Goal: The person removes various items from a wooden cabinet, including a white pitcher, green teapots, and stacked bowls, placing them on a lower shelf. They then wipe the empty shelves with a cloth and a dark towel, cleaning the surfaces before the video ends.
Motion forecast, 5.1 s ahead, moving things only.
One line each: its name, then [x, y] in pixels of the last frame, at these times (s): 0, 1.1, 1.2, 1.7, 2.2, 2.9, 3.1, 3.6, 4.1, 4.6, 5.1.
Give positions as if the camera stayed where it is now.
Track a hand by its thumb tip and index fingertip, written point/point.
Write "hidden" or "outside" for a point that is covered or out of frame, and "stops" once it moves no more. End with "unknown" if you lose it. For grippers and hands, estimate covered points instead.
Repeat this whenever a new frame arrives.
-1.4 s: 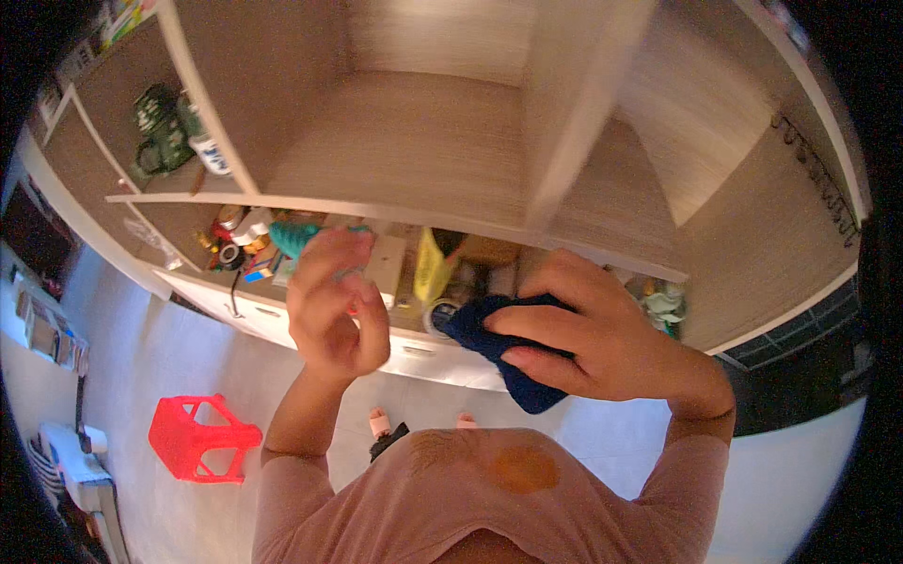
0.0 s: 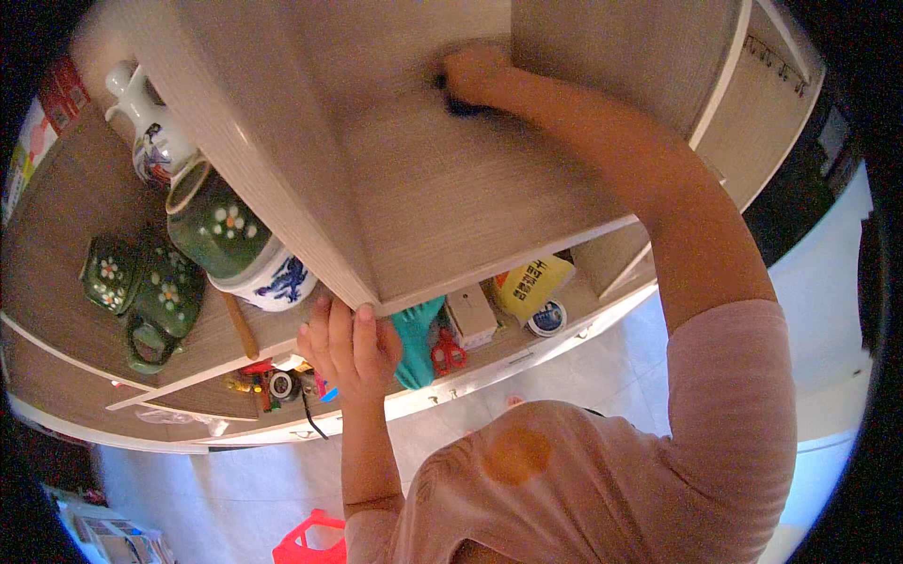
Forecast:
dark blue towel: [460, 99] [678, 236] [695, 233] [491, 252] [440, 113] [441, 295] [603, 513] [752, 395] [789, 368] [786, 345] [731, 372]
left hand: [372, 312]/[363, 303] [373, 312]/[365, 288] [375, 312]/[366, 290] [386, 318]/[385, 289] [379, 335]/[376, 315] [372, 333]/[373, 317] [360, 337]/[365, 328] [620, 320]/[626, 286] [722, 364]/[714, 355] [705, 332]/[693, 320] [670, 391]/[664, 366]
right hand: [450, 84]/[457, 76] [614, 180]/[614, 165] [621, 175]/[619, 159] [448, 205]/[445, 182] [423, 108]/[430, 90] [396, 253]/[396, 224] [524, 400]/[513, 381] [737, 349]/[715, 329] [756, 341]/[732, 331] [739, 353]/[736, 327] [689, 374]/[677, 371]

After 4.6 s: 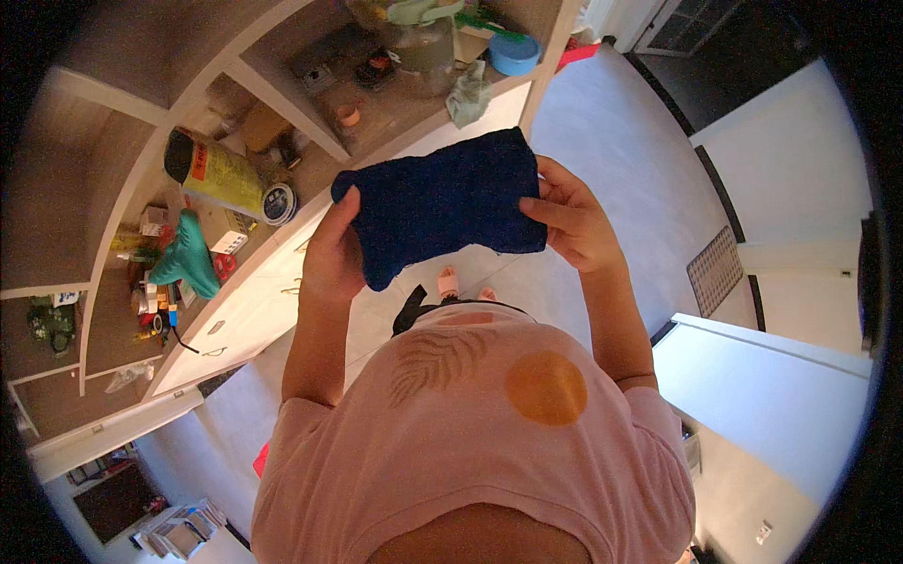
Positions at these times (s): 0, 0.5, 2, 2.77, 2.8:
dark blue towel: [442, 203] [426, 249] [319, 142] [488, 87] [488, 87]
crumpled pale green cloth: [468, 96] [468, 96] [471, 97] [656, 103] [662, 102]
left hand: [356, 192]/[379, 171] [439, 264]/[434, 229] [342, 176]/[340, 167] [627, 105]/[628, 106] [633, 101]/[634, 102]
right hand: [522, 206]/[509, 162] [461, 238]/[435, 236] [472, 110]/[482, 119] [660, 122]/[653, 110] [663, 119]/[653, 109]

